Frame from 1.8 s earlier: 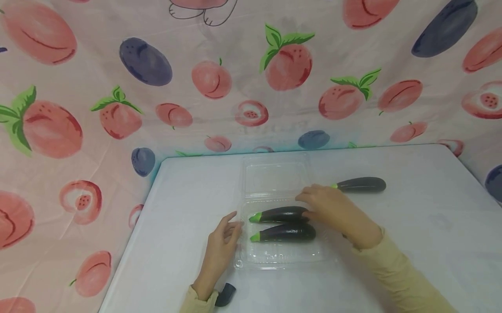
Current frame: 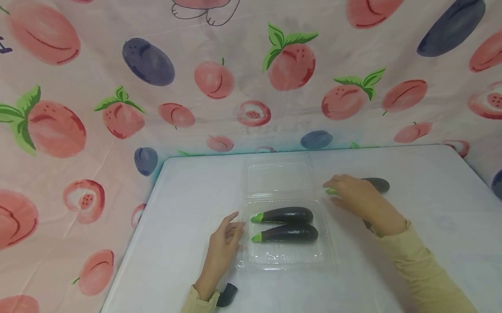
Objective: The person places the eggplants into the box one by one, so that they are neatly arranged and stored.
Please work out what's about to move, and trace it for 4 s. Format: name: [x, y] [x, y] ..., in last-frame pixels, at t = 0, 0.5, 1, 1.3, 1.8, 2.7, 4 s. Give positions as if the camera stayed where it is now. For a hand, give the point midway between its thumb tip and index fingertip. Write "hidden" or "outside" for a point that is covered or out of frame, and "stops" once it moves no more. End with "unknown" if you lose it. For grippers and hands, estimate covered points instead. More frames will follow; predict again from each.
right hand: [330, 194] [333, 187] [334, 185] [337, 185] [339, 187] [340, 186] [336, 188]

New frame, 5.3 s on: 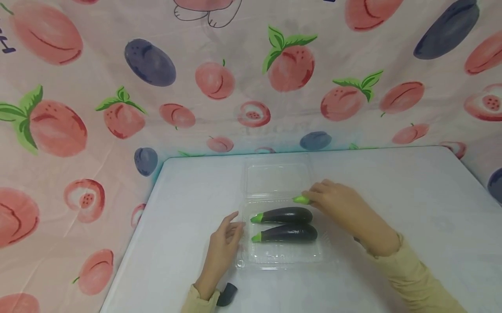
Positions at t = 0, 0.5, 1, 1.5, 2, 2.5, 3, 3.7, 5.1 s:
dark purple eggplant with green stem: [330, 200] [322, 206] [314, 212] [308, 216] [301, 221] [297, 225] [294, 230] [293, 237] [290, 247]
right hand: [310, 202] [301, 208] [293, 212] [286, 216] [280, 219] [275, 225] [272, 229] [272, 236] [269, 250]

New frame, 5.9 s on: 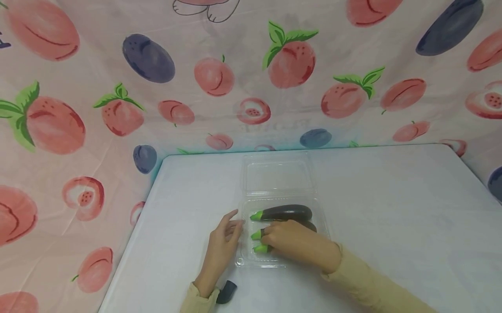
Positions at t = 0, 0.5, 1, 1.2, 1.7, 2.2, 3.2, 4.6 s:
left hand: [243, 216] [243, 216] [243, 216] [243, 216] [243, 216] [238, 211] [236, 197] [242, 183]
right hand: [270, 251] [271, 252] [271, 252] [271, 253] [270, 247] [274, 230] [293, 196] [312, 180]

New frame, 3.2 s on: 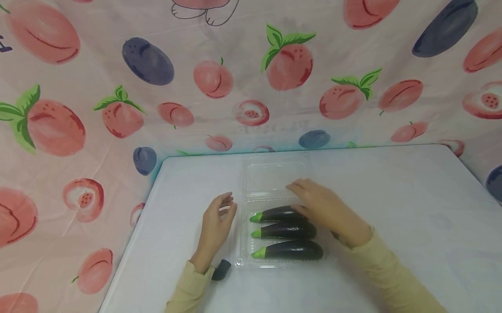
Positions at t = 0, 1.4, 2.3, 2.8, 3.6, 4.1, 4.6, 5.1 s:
left hand: [235, 198] [241, 184] [243, 187] [245, 187] [245, 186] stops
right hand: [291, 196] [311, 180] [312, 182] [312, 182] [312, 181] [314, 178] [316, 177] [318, 175]

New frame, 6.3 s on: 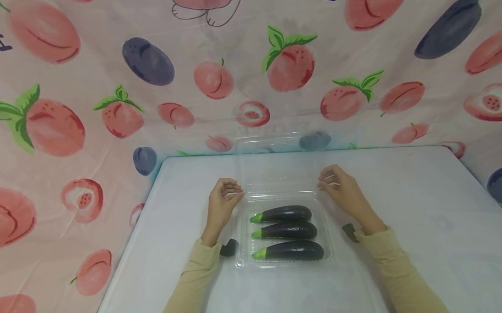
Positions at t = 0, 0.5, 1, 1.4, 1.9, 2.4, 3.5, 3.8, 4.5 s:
left hand: [241, 188] [241, 191] [242, 193] [241, 195] [240, 198] [238, 198] [242, 203] stops
right hand: [321, 179] [322, 184] [324, 191] [324, 191] [325, 198] [329, 197] [326, 204] [327, 205] [329, 209]

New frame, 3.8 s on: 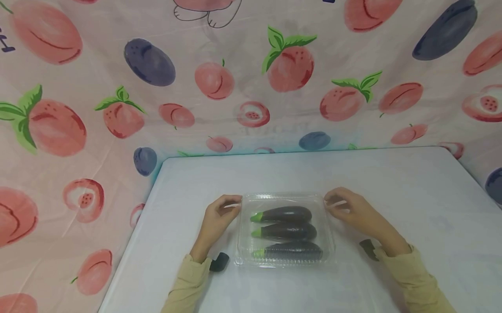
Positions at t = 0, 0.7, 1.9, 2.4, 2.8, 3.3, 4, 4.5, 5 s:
left hand: [242, 203] [243, 204] [242, 211] [241, 224] [241, 235] [240, 242] [242, 245] stops
right hand: [326, 205] [328, 209] [327, 209] [327, 209] [327, 208] [327, 209] [329, 209] [335, 224] [334, 233]

